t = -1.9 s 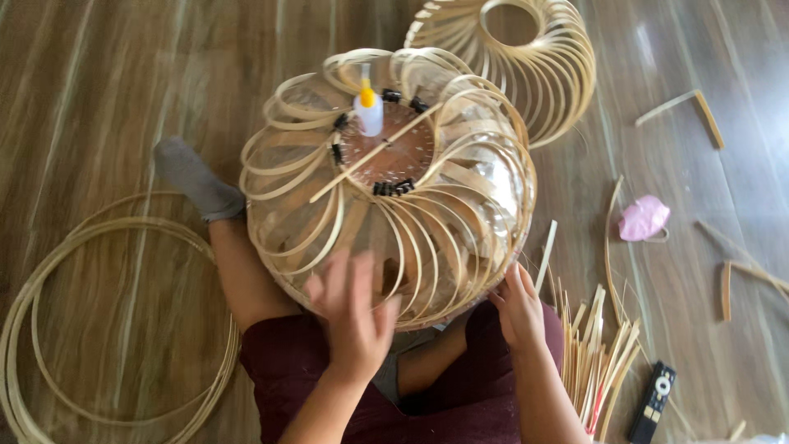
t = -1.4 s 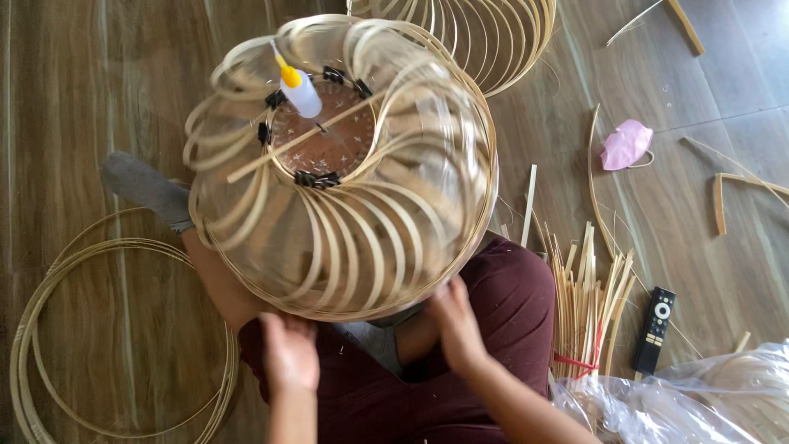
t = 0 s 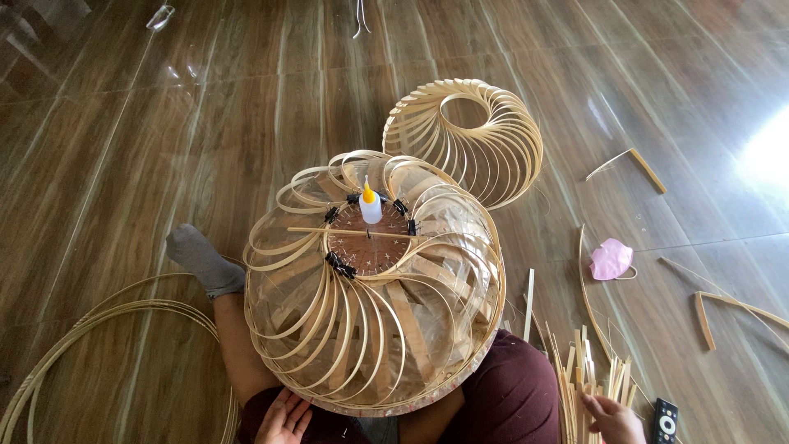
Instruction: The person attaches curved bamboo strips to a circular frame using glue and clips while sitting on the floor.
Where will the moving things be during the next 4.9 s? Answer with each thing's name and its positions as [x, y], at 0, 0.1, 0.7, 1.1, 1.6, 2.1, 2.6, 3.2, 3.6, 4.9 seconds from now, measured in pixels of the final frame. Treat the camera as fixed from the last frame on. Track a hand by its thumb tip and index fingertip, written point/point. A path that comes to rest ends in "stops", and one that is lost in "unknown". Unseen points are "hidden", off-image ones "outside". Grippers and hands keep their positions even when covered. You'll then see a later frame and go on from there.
pair of thin flat bamboo strips: hidden hidden hidden [586, 381] [578, 377] [593, 347] [493, 385] [398, 421] stops
left hand: [281, 390]/[292, 378] [281, 390]/[292, 378] [284, 387]/[293, 380] [284, 387]/[292, 377] [285, 388]/[292, 377] [271, 389]/[274, 382] [361, 413]/[358, 391] [358, 406]/[358, 388] [357, 401]/[357, 385] [385, 411]/[387, 394]
right hand: [572, 387]/[578, 391] [578, 380]/[586, 384] [586, 362]/[593, 359] [579, 364]/[584, 363] [567, 363]/[574, 362] [588, 317]/[592, 309] [403, 419]/[397, 401] [406, 421]/[399, 408] [409, 418]/[414, 421] [412, 428]/[413, 428]

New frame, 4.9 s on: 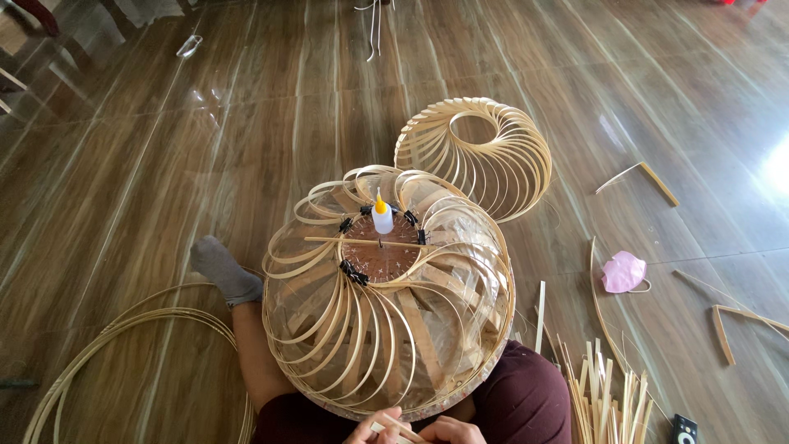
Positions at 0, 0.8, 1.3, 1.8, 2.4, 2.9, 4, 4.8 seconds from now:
pair of thin flat bamboo strips: [411, 435] outside [419, 441] [421, 441] [448, 422] [466, 363] [449, 339] [462, 340]
left hand: [396, 424]/[397, 407] [393, 424]/[395, 416] [386, 421]/[389, 406] [390, 417]/[388, 406] [412, 394]/[411, 377] [389, 356]/[382, 331] [401, 357]/[387, 318] [402, 355]/[388, 315]
right hand: [422, 441]/[424, 441] outside outside outside [456, 437]/[460, 431] [458, 364]/[460, 361] [425, 328]/[430, 324] [424, 328]/[427, 320]

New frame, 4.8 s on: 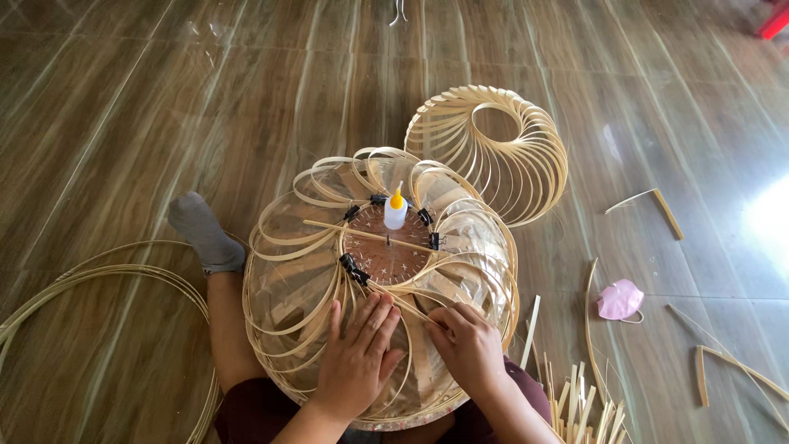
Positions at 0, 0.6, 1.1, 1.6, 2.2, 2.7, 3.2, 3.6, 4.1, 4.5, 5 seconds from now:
pair of thin flat bamboo strips: [469, 347] [470, 350] [470, 346] [475, 352] [524, 354] [500, 344] [478, 357] [487, 349] stops
right hand: [429, 326]/[433, 318] [428, 325]/[432, 318] [431, 326]/[435, 319] [434, 325]/[436, 316] [551, 336]/[553, 321] [449, 313]/[444, 305] [450, 336]/[445, 318] [443, 330]/[435, 313] [444, 322]/[437, 308] stops

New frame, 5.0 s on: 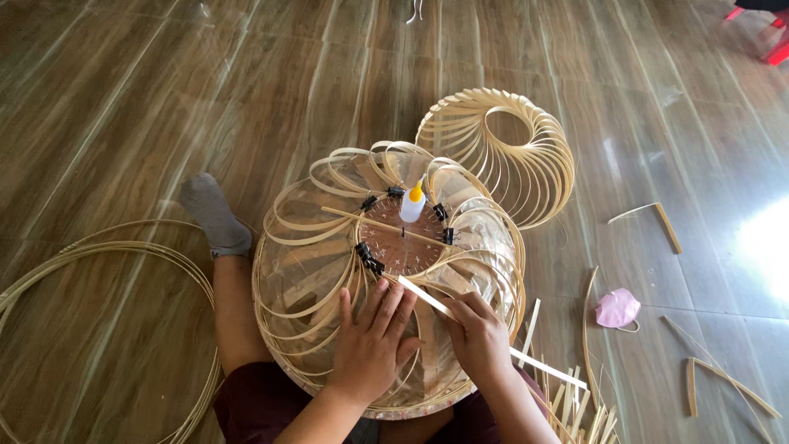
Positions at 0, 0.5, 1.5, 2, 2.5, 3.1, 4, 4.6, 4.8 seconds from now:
pair of thin flat bamboo strips: [491, 338] [511, 347] [498, 342] [493, 346] [493, 347] [485, 340] [519, 346] [501, 338] [504, 338]
right hand: [452, 318]/[444, 301] [461, 311]/[460, 296] [452, 305]/[439, 290] [463, 314]/[457, 300] [443, 307]/[439, 296] [440, 303]/[434, 291] [467, 308]/[457, 295] [448, 295]/[441, 286] [446, 295]/[441, 286]

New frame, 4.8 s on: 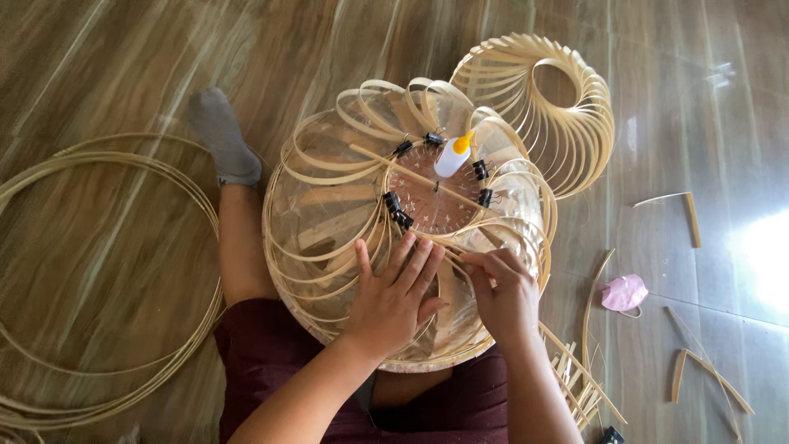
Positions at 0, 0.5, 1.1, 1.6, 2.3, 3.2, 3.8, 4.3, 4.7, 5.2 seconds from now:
white glue bottle with yellow nozzle: [454, 155] [454, 155] [450, 163] [507, 255] [462, 262] [472, 264] [504, 212] [433, 168] stops
black binder clip: [485, 197] [485, 197] [485, 197] [485, 197] [485, 197] [485, 197] [485, 197] [483, 203] [482, 207] [489, 216]
right hand: [470, 264]/[466, 254] [470, 255]/[477, 249] [434, 173]/[470, 142] [493, 265]/[519, 238] [453, 264]/[476, 246] [463, 261]/[486, 249] [495, 231]/[497, 207] [417, 181]/[445, 151] [471, 210]/[500, 213] [484, 197]/[499, 216]

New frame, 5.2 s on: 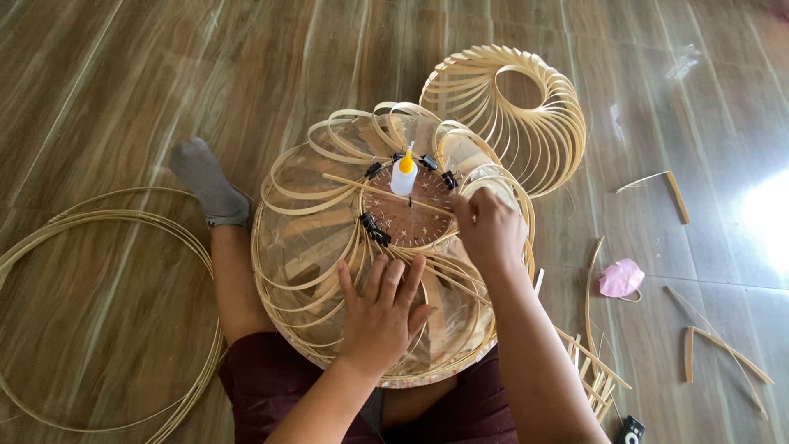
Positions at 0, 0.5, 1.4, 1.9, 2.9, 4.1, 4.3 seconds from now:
pair of thin flat bamboo strips: [518, 311] [517, 306] [519, 303] [518, 306] [524, 294] stops
black binder clip: [466, 212] [401, 238] [397, 237] [406, 237] stops
long dark knife: hidden hidden hidden hidden hidden [702, 439] [645, 440]
left hand: [432, 306]/[418, 258] [432, 305]/[416, 254] [432, 304]/[417, 256] [433, 306]/[422, 258] [277, 360]/[255, 338] [308, 366]/[297, 342] [308, 371]/[297, 347]
right hand: [457, 195]/[476, 211] [409, 240]/[410, 231] [402, 242]/[405, 225] [445, 379]/[439, 361] [544, 372]/[535, 369] [650, 436]/[648, 429] [599, 430]/[598, 428]

